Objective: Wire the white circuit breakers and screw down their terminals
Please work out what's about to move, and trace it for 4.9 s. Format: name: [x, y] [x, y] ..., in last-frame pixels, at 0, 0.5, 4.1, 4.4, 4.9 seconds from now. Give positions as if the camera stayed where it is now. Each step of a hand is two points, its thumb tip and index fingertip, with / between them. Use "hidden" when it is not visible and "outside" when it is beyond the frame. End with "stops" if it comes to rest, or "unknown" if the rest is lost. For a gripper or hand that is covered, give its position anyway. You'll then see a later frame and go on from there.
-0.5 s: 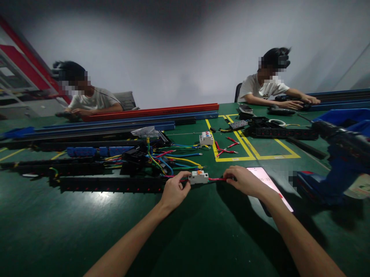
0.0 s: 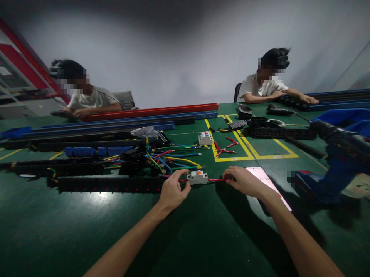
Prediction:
blue cordless drill: [341, 162] [341, 162] [276, 176] [264, 169] [240, 144]
left hand: [188, 182]/[189, 171] [203, 185]/[208, 172] [208, 181]/[212, 165] [208, 181]/[212, 168] [208, 181]/[209, 175]
right hand: [228, 180]/[224, 179] [229, 181]/[223, 177] [276, 195]/[273, 192] [270, 187]/[266, 185] [247, 161]/[243, 158]

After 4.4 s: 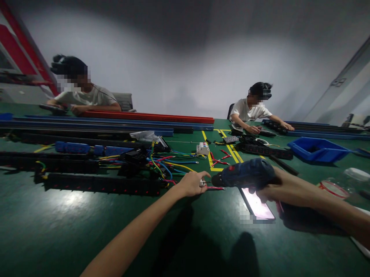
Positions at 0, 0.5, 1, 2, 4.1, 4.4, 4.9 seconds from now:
blue cordless drill: [256, 177] [237, 156] [235, 153] [235, 152] [321, 193] [323, 192] [326, 189]
left hand: [205, 187]/[209, 176] [205, 188]/[206, 182] [205, 187]/[207, 182] [205, 188]/[207, 181] [208, 188]/[210, 183] [208, 188]/[209, 182] [210, 182]/[210, 167]
right hand: [260, 190]/[258, 189] [244, 170]/[241, 168] [240, 167]/[238, 165] [240, 168]/[240, 165] [292, 181]/[289, 182] unknown

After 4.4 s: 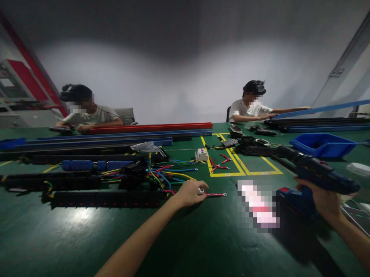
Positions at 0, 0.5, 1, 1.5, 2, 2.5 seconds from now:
short red wire with ring terminal: [216, 195] [216, 195] [216, 195] [213, 194] [210, 193] [208, 192]
blue cordless drill: [312, 192] [309, 190] [304, 186] stops
black socket strip with wires: [108, 199] [108, 199] [108, 199] [97, 205] stops
left hand: [206, 195]/[208, 189] [206, 189]/[205, 174] [136, 204]/[137, 191] [137, 201]/[139, 188] [138, 199]/[139, 186] [162, 198]/[164, 185]

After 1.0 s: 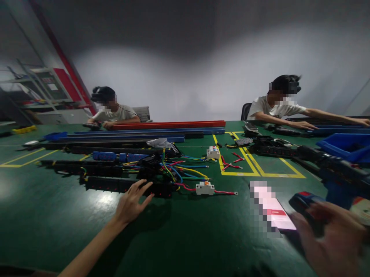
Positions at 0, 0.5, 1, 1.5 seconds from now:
short red wire with ring terminal: [225, 192] [223, 191] [220, 190] [218, 189]
left hand: [151, 193]/[152, 182] [152, 191]/[153, 179] [153, 189]/[154, 178] [174, 191]/[176, 179]
right hand: [279, 206]/[289, 192] [215, 193]/[207, 184] [215, 190]/[208, 181] [223, 191]/[217, 184]

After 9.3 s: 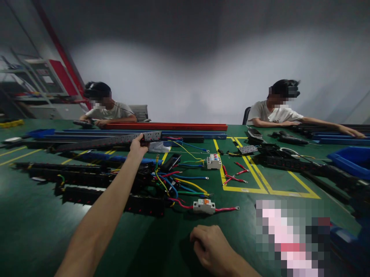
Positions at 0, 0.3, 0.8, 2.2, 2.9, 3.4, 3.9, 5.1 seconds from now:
long black socket strip with wires: [110, 142] [104, 144] [106, 150] [63, 132] outside [58, 210] [66, 214] [74, 209]
left hand: [143, 134]/[142, 133] [140, 137]/[140, 134] [126, 146]/[136, 143] [57, 130]/[65, 121] unknown
right hand: [201, 245]/[193, 245] [174, 199]/[168, 190] [151, 154]/[157, 146] [147, 155]/[145, 140] [104, 258]/[108, 232] [137, 248]/[144, 227] [159, 235]/[156, 218] [200, 237]/[192, 226]

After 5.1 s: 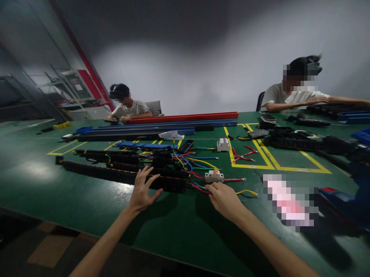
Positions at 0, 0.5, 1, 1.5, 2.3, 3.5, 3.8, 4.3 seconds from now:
white circuit breaker with blue switch: [224, 147] [224, 147] [224, 147] [222, 147] [229, 159] [219, 191] [217, 190] [215, 190]
left hand: [161, 188]/[160, 176] [214, 201]/[211, 200] [210, 198]/[207, 195] [208, 197]/[206, 193] [206, 193]/[206, 192] stops
right hand: [211, 193]/[205, 188] [231, 202]/[224, 203] [229, 175]/[225, 176] [225, 151]/[225, 139] [232, 163]/[235, 159] [221, 186]/[222, 184] [219, 187]/[220, 184] [216, 188]/[215, 184]

